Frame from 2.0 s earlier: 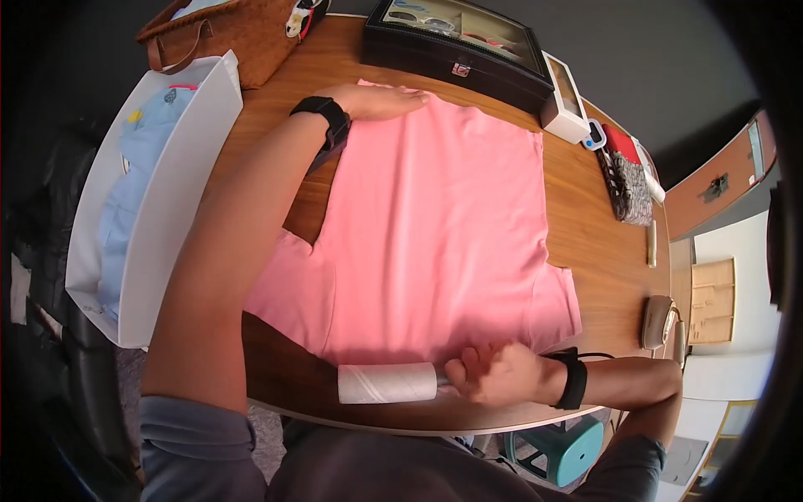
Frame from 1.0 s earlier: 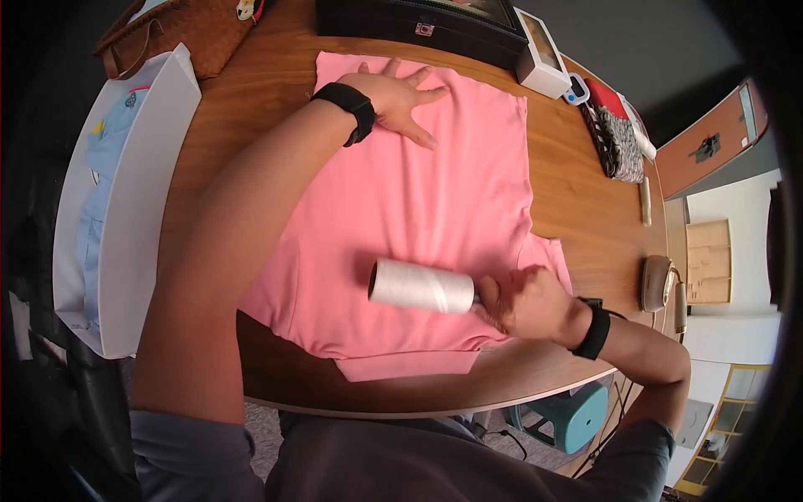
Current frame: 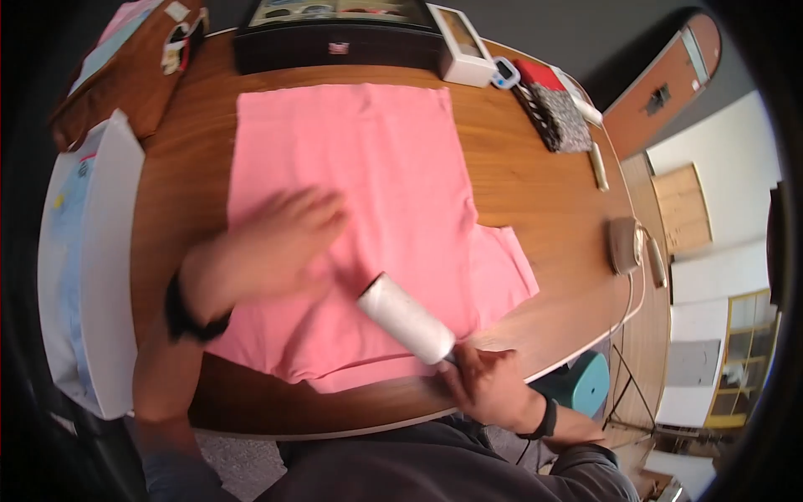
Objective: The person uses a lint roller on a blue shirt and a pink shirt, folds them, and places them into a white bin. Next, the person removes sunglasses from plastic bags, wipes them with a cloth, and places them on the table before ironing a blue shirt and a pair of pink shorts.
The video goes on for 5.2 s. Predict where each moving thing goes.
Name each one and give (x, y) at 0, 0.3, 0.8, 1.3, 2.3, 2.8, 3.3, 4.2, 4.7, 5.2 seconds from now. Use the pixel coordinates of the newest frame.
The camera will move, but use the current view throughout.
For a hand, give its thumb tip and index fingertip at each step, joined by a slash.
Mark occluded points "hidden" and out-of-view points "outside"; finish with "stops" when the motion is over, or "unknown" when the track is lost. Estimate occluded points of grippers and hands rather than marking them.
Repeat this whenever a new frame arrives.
white lint roller with gray handle: (430, 340) (452, 315) (453, 336) (561, 282) (407, 276) (435, 200) (463, 119) (451, 121) (307, 200) (312, 162)
left hand: (324, 285)/(342, 207) (342, 370)/(337, 256) stops
right hand: (438, 369)/(458, 362) (457, 342)/(476, 348) (470, 359)/(481, 357) (554, 305)/(559, 323) (425, 297)/(451, 294) (456, 227)/(473, 225) (461, 143)/(471, 154) (450, 151)/(462, 154) (359, 218)/(350, 201) (368, 197)/(367, 187)

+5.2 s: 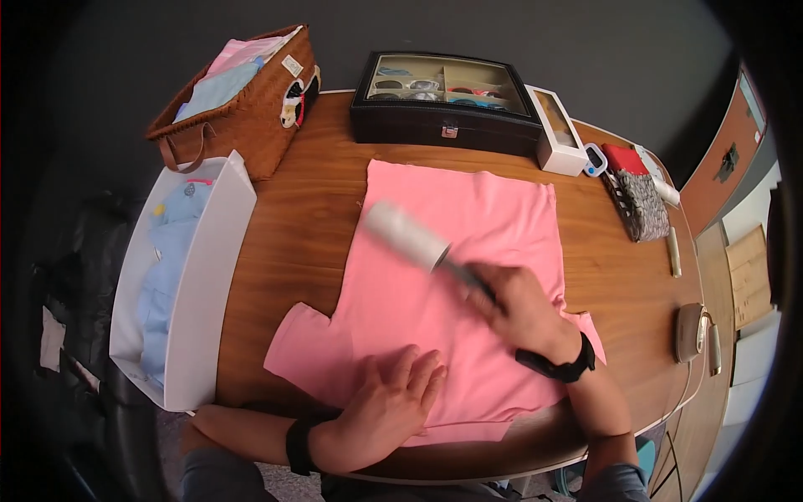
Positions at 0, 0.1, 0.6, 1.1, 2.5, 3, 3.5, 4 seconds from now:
white lint roller with gray handle: (429, 250) (400, 318) (421, 264) (430, 334) (489, 429) (494, 381) (549, 404) (543, 411)
left hand: (420, 426)/(434, 369) (420, 427)/(434, 369) (417, 422)/(430, 368) (411, 340)/(409, 320) (377, 415)/(431, 354) stops
right hand: (473, 288)/(473, 277) (459, 319)/(453, 305) (461, 296)/(472, 289) (464, 346)/(459, 331) (484, 389)/(517, 387) (506, 343)/(519, 355) (541, 360)/(559, 372) (547, 368)/(566, 373)

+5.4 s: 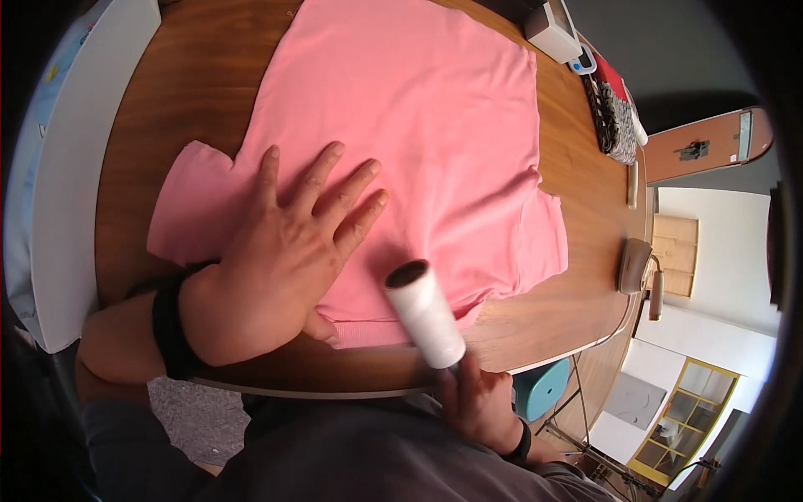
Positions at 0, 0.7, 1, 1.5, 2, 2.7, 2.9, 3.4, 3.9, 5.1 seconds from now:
white lint roller with gray handle: (438, 341) (473, 348) (473, 324) (584, 285) (463, 285) (581, 226) (568, 219) (558, 247) (567, 249) (415, 19)
right hand: (442, 375)/(453, 366) (465, 370)/(474, 350) (465, 357)/(476, 360) (571, 308)/(567, 328) (470, 318)/(487, 321) (569, 256)/(572, 281) (561, 256)/(563, 281) (549, 278)/(549, 298) (559, 274)/(558, 298) (426, 47)/(458, 58)

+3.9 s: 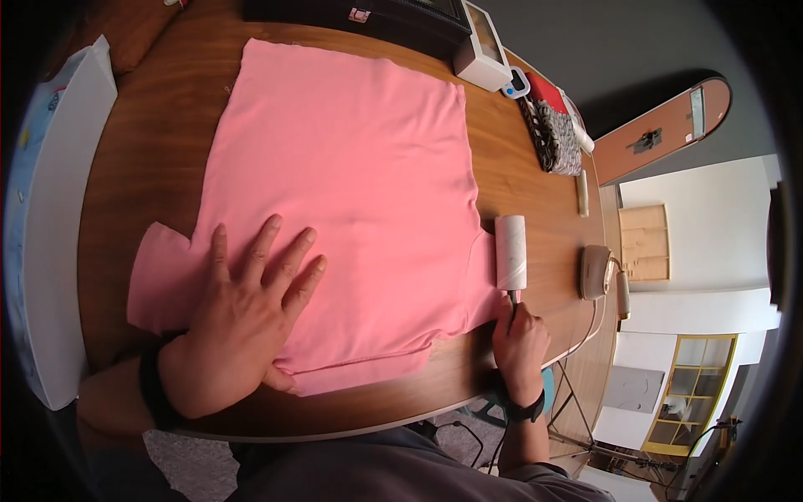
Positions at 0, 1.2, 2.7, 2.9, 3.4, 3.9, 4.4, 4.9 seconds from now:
white lint roller with gray handle: (512, 275) (343, 78) (377, 241) (407, 108) (497, 140) (507, 145) stops
pink polo shirt: (341, 211) (341, 211) (341, 211) (341, 211) (341, 211) (334, 194) (340, 191) (353, 191)
right hand: (507, 300)/(512, 322) (350, 107)/(383, 111) (397, 260)/(429, 245) (417, 137)/(446, 146) (502, 165)/(515, 187) (489, 204)/(500, 199) (477, 223)/(471, 215) (478, 211)/(475, 203)

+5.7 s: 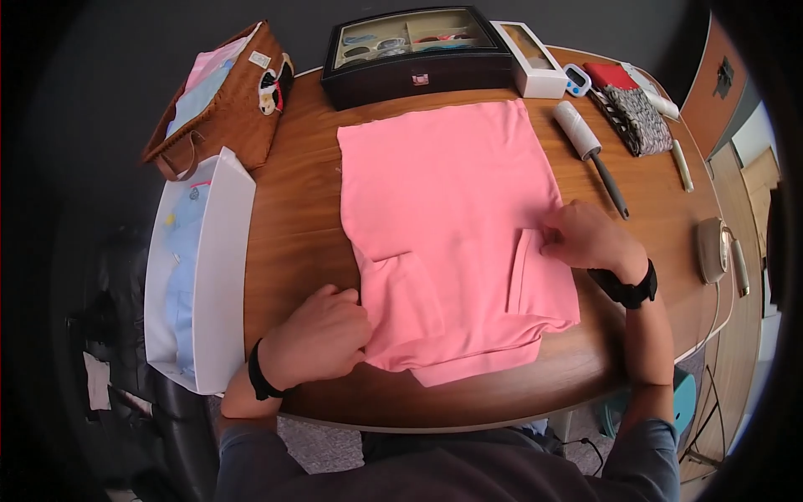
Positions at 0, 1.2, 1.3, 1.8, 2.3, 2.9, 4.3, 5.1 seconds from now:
left hand: (361, 353)/(358, 344) (366, 343)/(368, 310) (369, 357)/(368, 340) (354, 357)/(350, 355) (351, 271)/(351, 268) (362, 344)/(351, 319) (342, 251)/(344, 225) (350, 223)/(336, 183)
right hand: (554, 249)/(557, 243) (549, 253)/(554, 243) (549, 253)/(554, 243) (549, 252)/(556, 244) (548, 252)/(554, 242) (547, 288)/(558, 277) (561, 222)/(548, 209) (541, 193)/(541, 161)

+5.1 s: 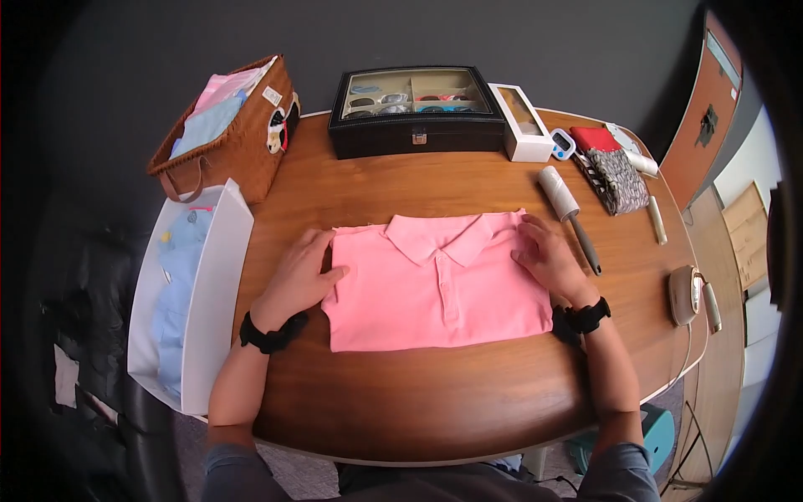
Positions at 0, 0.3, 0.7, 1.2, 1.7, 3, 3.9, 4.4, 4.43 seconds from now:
pink polo shirt: (437, 282) (437, 286) (429, 304) (405, 349) (176, 425) (164, 319) (182, 262) stops
left hand: (346, 270)/(336, 231) (417, 275)/(403, 211) (431, 282)/(415, 232) (421, 304)/(420, 295) (246, 301)/(255, 284) (165, 350)/(150, 329) (202, 357)/(198, 322) (299, 268)/(294, 218) (319, 262)/(314, 212)
right hand: (521, 252)/(522, 223) (520, 256)/(511, 233) (512, 270)/(503, 250) (491, 294)/(488, 262) (491, 292)/(491, 269) (495, 290)/(498, 279) (494, 290)/(501, 284) (507, 269)/(510, 270) (510, 265)/(514, 266)

